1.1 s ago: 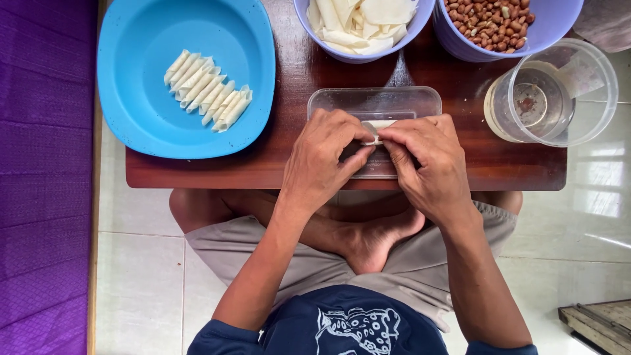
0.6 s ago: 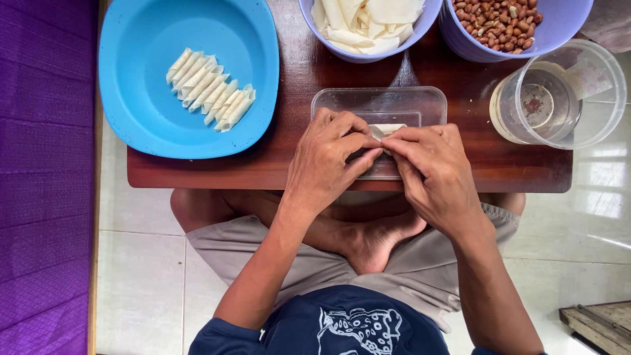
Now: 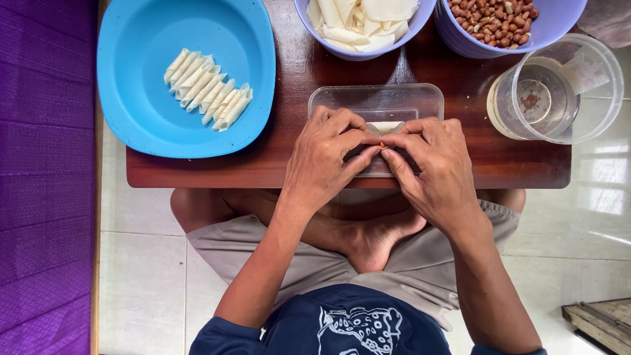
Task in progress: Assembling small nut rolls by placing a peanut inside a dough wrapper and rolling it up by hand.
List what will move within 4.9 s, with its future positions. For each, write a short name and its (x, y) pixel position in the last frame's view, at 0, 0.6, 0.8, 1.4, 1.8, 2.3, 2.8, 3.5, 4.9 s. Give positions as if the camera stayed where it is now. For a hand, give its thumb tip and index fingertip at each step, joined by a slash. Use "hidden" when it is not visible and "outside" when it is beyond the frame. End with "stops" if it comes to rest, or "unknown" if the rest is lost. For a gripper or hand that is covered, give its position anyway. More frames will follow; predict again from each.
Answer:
left hand: (374, 147)/(374, 144) (377, 149)/(375, 144) (377, 147)/(375, 145) (377, 148)/(374, 147) (379, 148)/(378, 144) (379, 146)/(380, 143) (374, 151)/(376, 136) (375, 143)/(375, 135) (374, 134)/(375, 123)
right hand: (385, 149)/(383, 139) (387, 147)/(386, 144) (387, 145)/(385, 144) (390, 144)/(387, 145) (390, 145)/(394, 144) (388, 149)/(384, 146) (385, 138)/(385, 136) (383, 134)/(388, 137) (382, 128)/(380, 126)

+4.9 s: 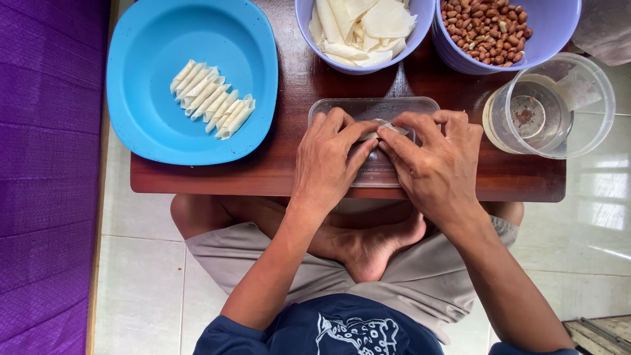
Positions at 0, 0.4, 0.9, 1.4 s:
white dough wrapper with peanut filling: (381, 129) (383, 128) (378, 126) (366, 132)
left hand: (376, 141)/(377, 130) (375, 138)/(373, 134) (373, 134)/(370, 130) (356, 126)/(356, 109)
right hand: (383, 136)/(382, 133) (384, 131)/(382, 134) (380, 127)/(382, 128) (375, 125)/(378, 125)

